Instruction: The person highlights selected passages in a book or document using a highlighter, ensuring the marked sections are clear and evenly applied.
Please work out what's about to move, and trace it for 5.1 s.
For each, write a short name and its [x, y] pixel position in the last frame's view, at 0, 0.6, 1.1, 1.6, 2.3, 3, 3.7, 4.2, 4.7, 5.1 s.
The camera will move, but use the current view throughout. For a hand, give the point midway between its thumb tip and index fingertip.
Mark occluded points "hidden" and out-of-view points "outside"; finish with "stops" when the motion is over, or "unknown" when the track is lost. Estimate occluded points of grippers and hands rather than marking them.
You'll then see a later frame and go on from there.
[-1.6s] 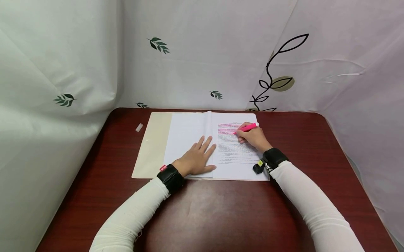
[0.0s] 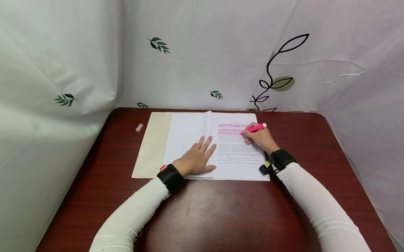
pink highlighter: [255, 129] [256, 129] [258, 129] [259, 129] [261, 128] [264, 129] [267, 129] [269, 129] [273, 127] [267, 117]
right hand: [242, 133] [244, 133] [246, 133] [247, 133] [248, 133] [251, 133] [255, 133] [257, 133] [259, 129] [251, 119]

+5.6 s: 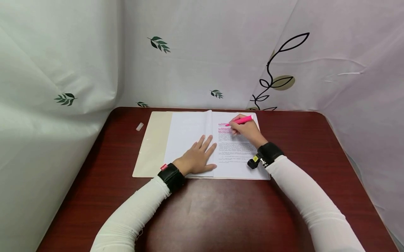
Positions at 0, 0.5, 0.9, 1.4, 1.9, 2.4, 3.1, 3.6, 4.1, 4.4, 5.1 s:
pink highlighter: [241, 121] [233, 126] [232, 127] [231, 127] [232, 127] [234, 128] [236, 127] [239, 127] [241, 128] [242, 128] [244, 128]
right hand: [228, 123] [221, 129] [220, 130] [220, 132] [221, 132] [223, 132] [225, 132] [227, 132] [230, 132] [231, 132] [233, 132]

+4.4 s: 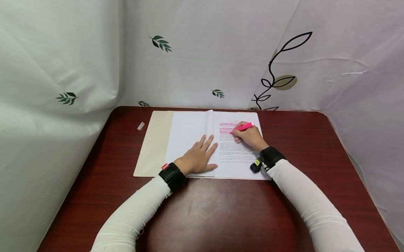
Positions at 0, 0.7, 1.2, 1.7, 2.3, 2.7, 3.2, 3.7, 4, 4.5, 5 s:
pink highlighter: [244, 127] [246, 128] [248, 128] [250, 127] [252, 128] [253, 128] [257, 128] [259, 128] [260, 128] [261, 129] [264, 129]
right hand: [232, 132] [234, 132] [236, 133] [237, 133] [240, 133] [242, 133] [244, 133] [246, 133] [247, 133] [249, 133] [251, 133]

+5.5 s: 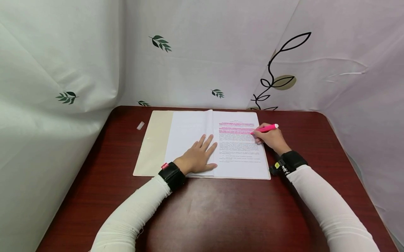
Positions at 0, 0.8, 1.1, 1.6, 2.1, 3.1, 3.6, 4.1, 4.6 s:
pink highlighter: [266, 129] [270, 129] [271, 129] [278, 129] [283, 134] [279, 140] stops
right hand: [253, 133] [257, 133] [258, 133] [263, 129] [269, 131] [270, 136] stops

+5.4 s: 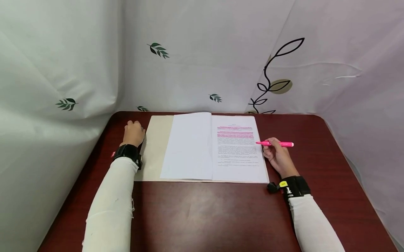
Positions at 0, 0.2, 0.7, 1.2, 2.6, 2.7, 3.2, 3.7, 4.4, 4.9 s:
pink highlighter: [276, 143] [276, 144] [276, 144] [276, 144] [265, 134] [264, 135] [257, 139] [251, 142] [249, 145] [247, 146]
clear highlighter cap: [141, 127] [141, 127] [142, 125] [152, 122] [218, 136] [219, 137] [224, 141] [226, 144] [227, 147] [227, 148]
left hand: [135, 128] [135, 128] [137, 125] [152, 119] [220, 136] [222, 137] [226, 141] [229, 144] [230, 148] [230, 149]
right hand: [267, 141] [267, 141] [268, 141] [267, 140] [254, 133] [252, 133] [244, 138] [236, 143] [234, 146] [232, 146]

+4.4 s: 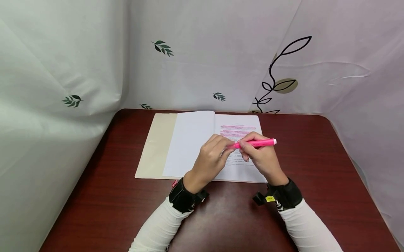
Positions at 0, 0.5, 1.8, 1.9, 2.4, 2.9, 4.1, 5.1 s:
pink highlighter: [252, 144] [250, 145] [270, 129] [272, 127] [281, 124] [283, 126] [279, 135] [276, 126]
clear highlighter cap: [230, 146] [230, 147] [248, 139] [251, 137] [273, 141] [283, 142] [283, 149] hidden
left hand: [233, 147] [233, 148] [227, 147] [222, 147] [189, 146] [168, 145] [143, 142] [139, 140]
right hand: [237, 145] [235, 146] [258, 128] [261, 128] [275, 122] [281, 124] [279, 135] [271, 125]

